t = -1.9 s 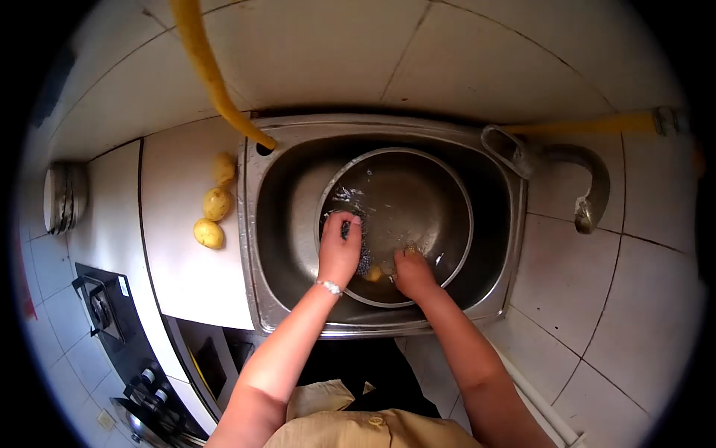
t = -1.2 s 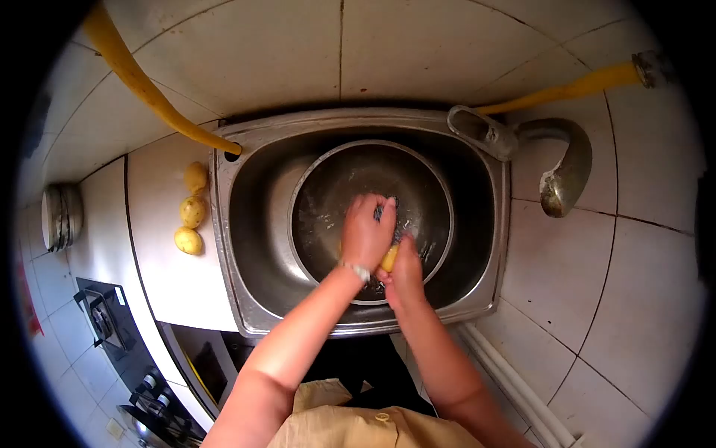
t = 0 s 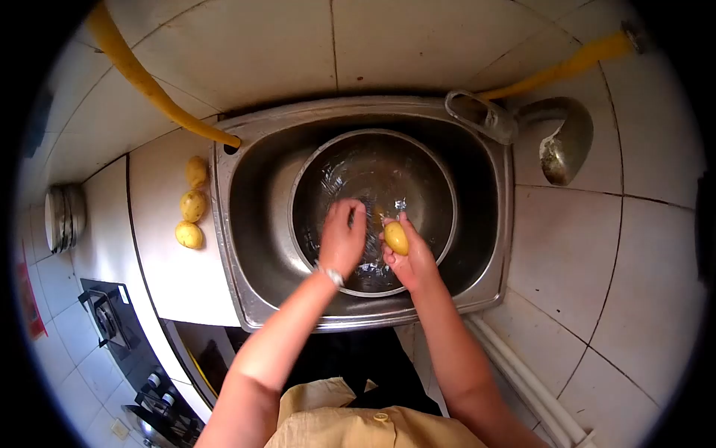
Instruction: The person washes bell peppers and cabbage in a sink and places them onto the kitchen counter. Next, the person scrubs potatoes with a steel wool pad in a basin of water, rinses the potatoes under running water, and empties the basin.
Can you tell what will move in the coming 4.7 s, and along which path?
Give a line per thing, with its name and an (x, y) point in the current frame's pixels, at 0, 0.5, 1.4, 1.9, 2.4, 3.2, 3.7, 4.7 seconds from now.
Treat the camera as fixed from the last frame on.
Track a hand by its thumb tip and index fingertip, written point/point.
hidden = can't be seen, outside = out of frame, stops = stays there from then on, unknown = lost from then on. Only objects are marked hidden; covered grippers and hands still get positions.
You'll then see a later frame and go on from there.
steel wool pad: (351, 218) (390, 233) (383, 227) (375, 203) (319, 200) (376, 220) (338, 195) (380, 201)
oval golden potato: (396, 237) hidden hidden (386, 252) (379, 234) (372, 247) (368, 255) (382, 258)
left hand: (366, 214)/(362, 209) (394, 224)/(389, 223) (390, 221)/(385, 216) (373, 194)/(371, 197) (327, 188)/(324, 189) (370, 214)/(368, 206) (345, 189)/(342, 182) (377, 194)/(374, 193)
right hand: (406, 216)/(386, 224) (408, 230)/(398, 226) (393, 215)/(379, 212) (394, 227)/(380, 224) (381, 209)/(372, 217) (389, 227)/(376, 223) (379, 230)/(363, 232) (385, 240)/(374, 234)

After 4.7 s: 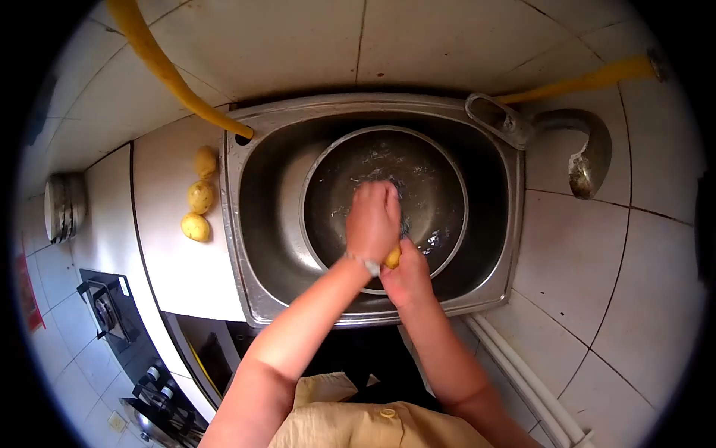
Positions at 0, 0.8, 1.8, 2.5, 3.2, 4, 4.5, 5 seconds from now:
steel wool pad: (395, 199) (397, 216) hidden (323, 237) (401, 231) (422, 228) stops
oval golden potato: (392, 255) (406, 226) (349, 218) (210, 206) stops
plump golden potato: hidden hidden hidden hidden hidden (429, 262) (419, 245) hidden
left hand: (393, 192)/(389, 191) (398, 218)/(396, 211) (355, 225)/(354, 218) (330, 229)/(330, 224) (403, 235)/(399, 228) (421, 214)/(418, 210) (382, 220)/(381, 211) (432, 235)/(424, 232)
right hand: (397, 238)/(385, 231) (408, 198)/(396, 200) (353, 182)/(342, 195) (295, 171)/(301, 154) (410, 228)/(399, 223) (433, 236)/(417, 236) (427, 225)/(408, 231) (438, 219)/(412, 222)

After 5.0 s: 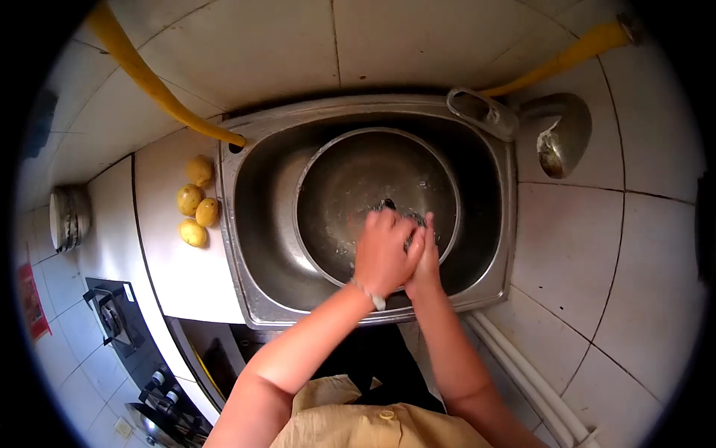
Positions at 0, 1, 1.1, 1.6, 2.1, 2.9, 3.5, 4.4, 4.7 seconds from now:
steel wool pad: (409, 227) (400, 230) (398, 218) (385, 211) (386, 207) (387, 201) (392, 211) (400, 225) (392, 226)
plump golden potato: hidden hidden (413, 236) (390, 265) (390, 233) (385, 249) (388, 260) (410, 235) (416, 228)
left hand: (420, 231)/(412, 229) (409, 235)/(401, 229) (412, 215)/(405, 214) (395, 200)/(390, 205) (366, 212)/(361, 210) (390, 188)/(387, 197) (384, 205)/(377, 201) (407, 216)/(401, 216) (404, 189)/(397, 192)
right hand: (428, 216)/(403, 221) (425, 218)/(406, 217) (423, 218)/(410, 222) (403, 233)/(390, 232) (406, 207)/(382, 215) (402, 223)/(390, 229) (399, 226)/(388, 244) (420, 216)/(405, 211) (428, 212)/(409, 208)

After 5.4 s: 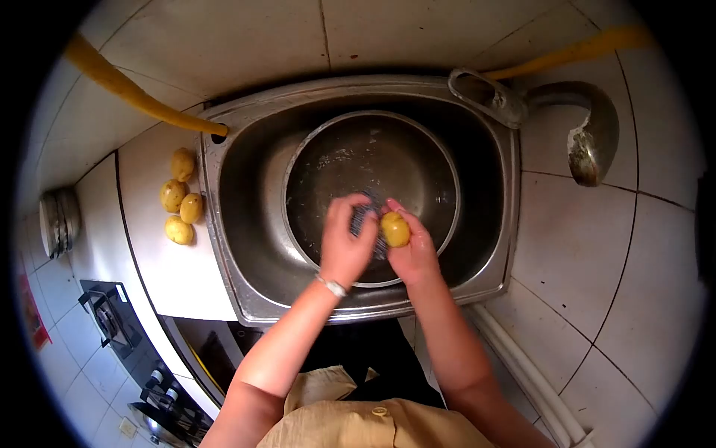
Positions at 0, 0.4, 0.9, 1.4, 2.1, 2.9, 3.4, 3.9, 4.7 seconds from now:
steel wool pad: (367, 221) (402, 231) (395, 212) (389, 194) (348, 231) (375, 217) (387, 222) (389, 216) (344, 198)
plump golden potato: (395, 230) (393, 232) (390, 236) (382, 252) (374, 210) hidden hidden hidden (394, 261)
left hand: (371, 216)/(364, 201) (409, 236)/(404, 234) (365, 197)/(358, 195) (399, 190)/(394, 193) (360, 221)/(354, 223) (383, 228)/(374, 226) (392, 212)/(388, 209) (395, 210)/(388, 209) (356, 191)/(350, 192)
right hand: (407, 211)/(392, 204) (407, 223)/(396, 216) (403, 217)/(386, 220) (388, 227)/(377, 235) (378, 192)/(378, 195) (394, 210)/(378, 209) (405, 222)/(392, 219) (404, 212)/(393, 218) (407, 230)/(390, 243)

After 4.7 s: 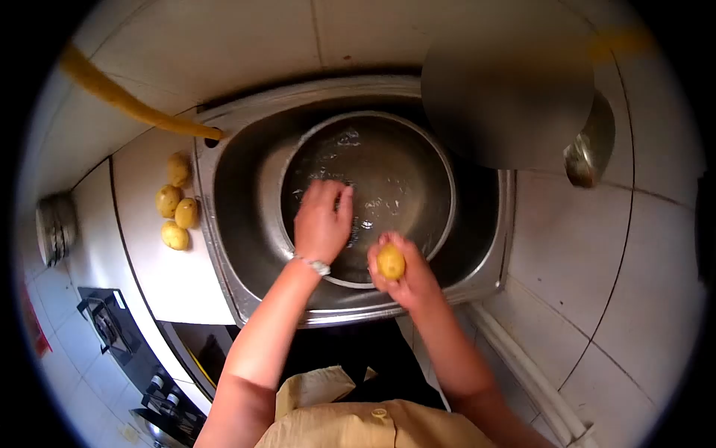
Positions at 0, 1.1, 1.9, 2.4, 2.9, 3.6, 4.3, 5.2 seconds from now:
steel wool pad: (339, 199) (350, 221) hidden hidden hidden hidden hidden hidden
round steel basin: (367, 199) (367, 199) (367, 199) (367, 199) (367, 199) (348, 214) (346, 214) (353, 209)
pale yellow potato: (174, 235) (174, 235) (174, 235) (174, 235) (174, 235) (158, 211) (151, 204) (130, 214)
oval golden potato: (187, 213) (187, 213) (187, 213) (187, 213) (187, 213) (182, 216) (176, 211) (159, 222)
plump golden potato: (390, 262) (425, 275) (458, 315) (352, 280) (232, 229) hidden hidden hidden
left hand: (351, 192)/(345, 193) (371, 220)/(364, 212) unknown
right hand: (403, 231)/(386, 244) (438, 245)/(420, 258) (488, 279)/(464, 276) (385, 215)/(391, 201) (430, 203)/(450, 173) (422, 264)/(423, 243) (411, 285)/(395, 283) (404, 279)/(407, 269)

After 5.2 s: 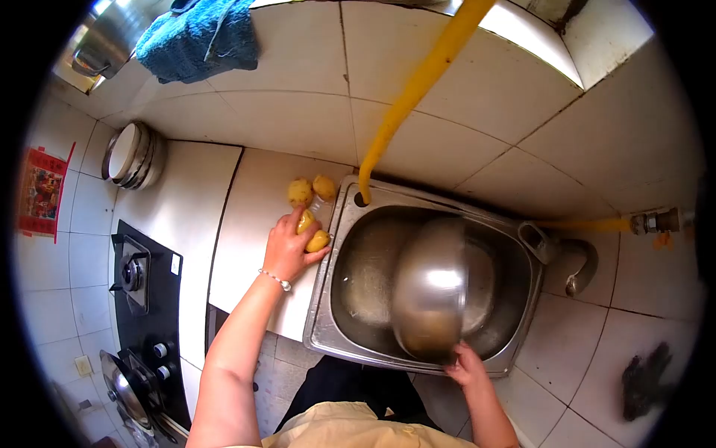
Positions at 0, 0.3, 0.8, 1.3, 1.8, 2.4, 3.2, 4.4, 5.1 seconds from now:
round steel basin: (431, 290) (423, 287) (447, 286) stops
brownish yellow potato: (324, 187) (324, 187) (381, 237) (428, 279) (464, 293) (473, 279) hidden hidden (464, 279)
round speckled yellow potato: (300, 193) (300, 193) (296, 195) (423, 297) (451, 308) hidden hidden (475, 274) (474, 254)
pale yellow potato: (304, 223) (283, 226) (251, 268) (407, 270) (564, 298) stops
oval golden potato: (318, 241) (300, 244) (269, 297) (385, 302) (509, 292) stops
left hand: (325, 248)/(318, 227) (315, 256)/(305, 232) (254, 268)/(266, 258) (403, 278)/(395, 267) (512, 234)/(504, 216) (541, 234)/(543, 227) (531, 262)/(535, 243) (467, 277)/(458, 253) (470, 242)/(474, 240)
right hand: (449, 347)/(452, 341) (478, 310)/(494, 291) (298, 203)/(295, 179) (431, 275)/(425, 270) (479, 289)/(461, 285) (486, 267)/(478, 264) (524, 255)/(518, 245) (485, 268)/(476, 272) (480, 239)/(480, 241)

